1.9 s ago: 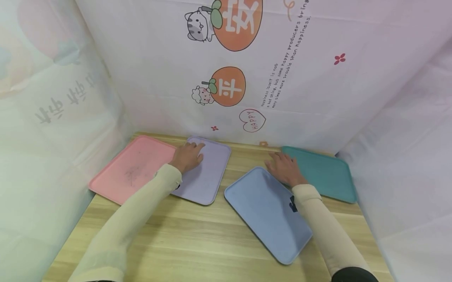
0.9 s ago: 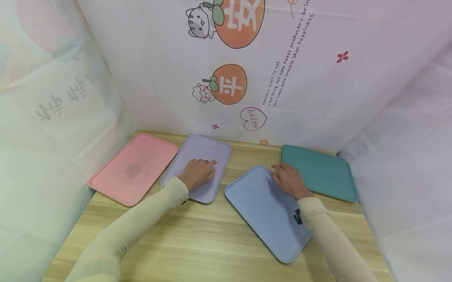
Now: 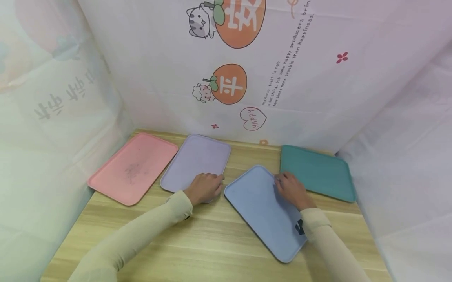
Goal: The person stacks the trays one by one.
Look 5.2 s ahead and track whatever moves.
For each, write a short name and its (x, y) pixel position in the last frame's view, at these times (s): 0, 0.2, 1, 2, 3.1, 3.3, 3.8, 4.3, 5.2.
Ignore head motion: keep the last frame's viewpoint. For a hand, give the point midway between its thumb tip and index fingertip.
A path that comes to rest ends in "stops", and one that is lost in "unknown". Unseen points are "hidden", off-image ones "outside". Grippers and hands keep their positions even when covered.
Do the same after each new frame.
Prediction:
light blue tray: (269, 211) (269, 211) (269, 211) (270, 209) (269, 207) (267, 205) (264, 199) (261, 197) (259, 198)
left hand: (226, 182) (227, 185) (229, 192) (232, 196) (233, 189) (234, 186) (236, 176) (238, 178) (235, 182)
right hand: (281, 179) (283, 181) (291, 187) (299, 195) (298, 198) (298, 198) (297, 199) (294, 199) (292, 201)

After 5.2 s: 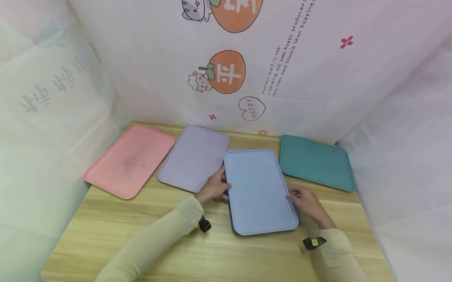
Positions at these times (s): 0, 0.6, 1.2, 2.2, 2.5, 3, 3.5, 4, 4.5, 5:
left hand: (234, 175) (234, 177) (234, 179) (230, 178) (229, 178) (229, 176) (229, 174) (229, 173) (236, 174) (250, 176)
right hand: (292, 193) (288, 184) (287, 185) (284, 182) (284, 183) (283, 183) (284, 183) (283, 183) (288, 182) (301, 183)

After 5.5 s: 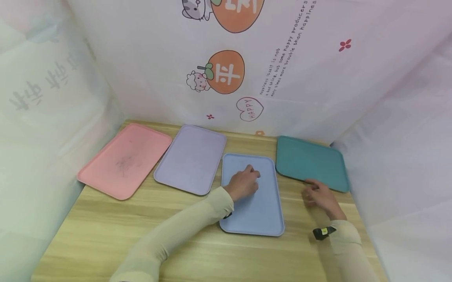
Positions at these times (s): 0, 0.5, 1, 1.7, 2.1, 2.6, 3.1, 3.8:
left hand: (262, 180) (274, 182) (279, 182) (285, 182) (288, 182) (288, 181) (289, 184) (287, 186)
right hand: (310, 184) (323, 186) (334, 188) (346, 188) (351, 190) (356, 189) stops

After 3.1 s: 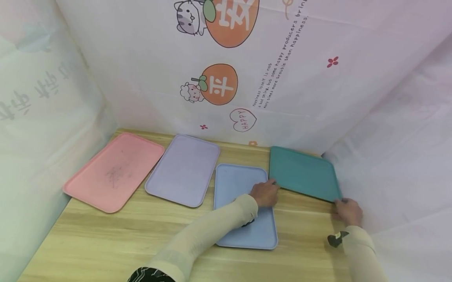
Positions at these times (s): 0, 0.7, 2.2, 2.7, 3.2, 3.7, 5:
left hand: (281, 193) (280, 195) (283, 184) (283, 183) (284, 181) (282, 176) (278, 171)
right hand: (345, 200) (345, 200) (346, 200) (344, 203) (346, 201) (347, 204) (351, 210)

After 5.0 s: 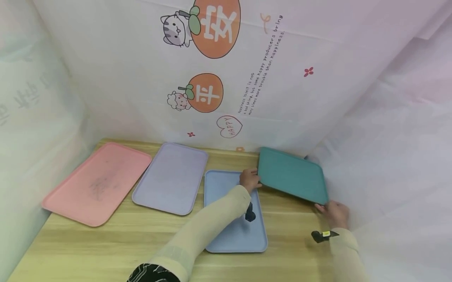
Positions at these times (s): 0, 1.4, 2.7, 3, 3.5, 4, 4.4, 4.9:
teal green tray: (292, 175) (286, 179) (283, 192) (281, 192) (272, 191) (267, 188) (266, 184) (264, 180)
left hand: (264, 174) (255, 173) (248, 179) (246, 179) (238, 174) (232, 168) (235, 168) (239, 173)
right hand: (333, 208) (326, 195) (325, 193) (324, 194) (316, 196) (309, 197) (307, 195) (307, 193)

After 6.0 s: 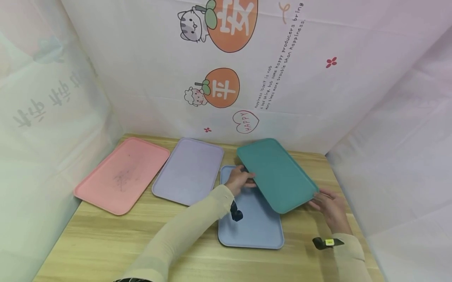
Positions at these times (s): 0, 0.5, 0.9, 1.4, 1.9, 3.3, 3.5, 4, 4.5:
teal green tray: (277, 175) (274, 180) (271, 185) (269, 190) (265, 193) (251, 201) (250, 202) stops
left hand: (254, 170) (251, 172) (247, 173) (245, 176) (240, 176) (229, 183) (228, 183) (226, 183) (225, 191)
right hand: (319, 192) (315, 187) (307, 185) (301, 183) (294, 186) (282, 194) (280, 195) stops

